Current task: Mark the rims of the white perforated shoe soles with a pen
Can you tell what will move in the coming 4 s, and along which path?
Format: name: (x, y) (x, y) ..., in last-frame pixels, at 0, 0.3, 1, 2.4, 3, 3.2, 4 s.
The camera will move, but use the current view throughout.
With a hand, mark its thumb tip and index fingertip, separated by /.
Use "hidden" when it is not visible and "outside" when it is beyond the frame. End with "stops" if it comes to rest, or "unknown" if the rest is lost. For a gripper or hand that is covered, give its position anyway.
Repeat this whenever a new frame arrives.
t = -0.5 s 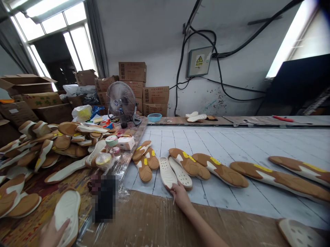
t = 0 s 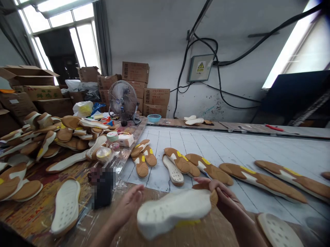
white perforated shoe sole: (176, 210) (192, 231) (181, 243) (147, 223) (127, 215) (128, 213) (151, 222)
thin marking pen: hidden (218, 205) hidden (172, 231) hidden hidden (184, 241)
left hand: (140, 191)/(144, 187) outside/(182, 215) (170, 219)/(170, 203) (146, 208)/(138, 196) (127, 214)/(112, 201) (121, 216)/(107, 202) (142, 242)/(138, 224)
right hand: (217, 186)/(213, 193) (194, 182)/(187, 184) (182, 210)/(175, 199) outside/(154, 222) outside/(137, 229) outside/(144, 227) (165, 228)/(162, 208)

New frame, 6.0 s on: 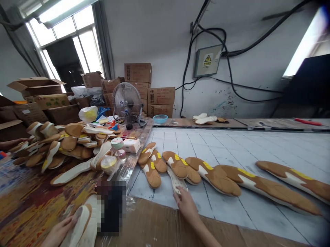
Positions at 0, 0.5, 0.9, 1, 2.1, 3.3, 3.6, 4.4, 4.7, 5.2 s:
white perforated shoe sole: hidden (92, 227) outside outside outside hidden hidden hidden hidden hidden
white perforated shoe sole: (177, 182) (185, 201) outside outside hidden (86, 221) (81, 231) outside stops
white perforated shoe sole: (151, 174) (151, 174) (151, 174) (151, 174) (151, 174) (151, 173) (157, 176) outside outside outside
right hand: (173, 194)/(174, 189) (188, 208)/(186, 206) unknown

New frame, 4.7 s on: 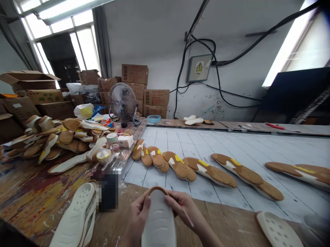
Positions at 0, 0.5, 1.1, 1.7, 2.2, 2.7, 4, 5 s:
white perforated shoe sole: (159, 221) (159, 217) (172, 221) hidden hidden hidden (194, 227) hidden
white perforated shoe sole: (156, 156) (156, 156) (156, 156) (156, 156) (144, 152) (166, 208) (133, 220) (184, 194)
thin marking pen: (187, 215) (199, 219) (201, 234) hidden hidden (183, 206) hidden hidden
left hand: (152, 195)/(156, 190) (141, 225)/(141, 208) (155, 213)/(156, 193) (161, 175)/(155, 162) (142, 158)/(142, 157) (151, 209)/(153, 197) (129, 214)/(122, 201) (154, 178)/(150, 168)
right hand: (163, 198)/(156, 194) (187, 200)/(190, 184) (187, 229)/(174, 199) unknown

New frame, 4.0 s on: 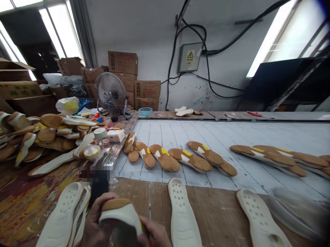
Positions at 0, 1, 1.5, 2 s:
white perforated shoe sole: (121, 218) (174, 184) (177, 184) (180, 183)
white perforated shoe sole: (134, 154) (134, 154) (134, 150) (155, 200)
left hand: (117, 212)/(110, 199) (146, 171)/(142, 161) (137, 156)/(135, 156) (149, 207)/(148, 188)
right hand: (137, 242)/(129, 220) (175, 175)/(176, 175) unknown

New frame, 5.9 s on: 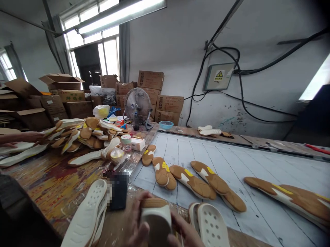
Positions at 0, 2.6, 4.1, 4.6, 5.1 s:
white perforated shoe sole: (156, 221) (211, 230) hidden hidden hidden
white perforated shoe sole: (161, 171) (132, 228) (215, 207) (229, 243) (229, 243)
white perforated shoe sole: (171, 181) (171, 181) (162, 168) (157, 198) (160, 214)
left hand: (147, 220)/(149, 196) (132, 215)/(125, 202) (157, 172)/(156, 168) (155, 197)/(148, 183) outside/(161, 212)
right hand: (173, 231)/(161, 201) outside/(139, 239) (213, 199)/(209, 188) (172, 220)/(166, 202) (188, 246)/(166, 222)

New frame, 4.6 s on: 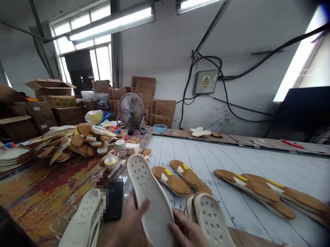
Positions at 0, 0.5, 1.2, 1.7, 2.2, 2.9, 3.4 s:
white perforated shoe sole: (152, 202) (155, 218) (142, 227) (159, 237) outside outside (217, 246)
left hand: (150, 202)/(144, 188) outside/(157, 216) (143, 231)/(142, 220) outside/(140, 215) (151, 245)/(158, 213) (179, 240)/(183, 235) (211, 234)/(190, 206)
right hand: (168, 224)/(162, 206) outside/(162, 226) outside/(156, 213) (172, 228)/(163, 220) outside/(160, 219) (193, 200)/(187, 199) (236, 243)/(227, 237)

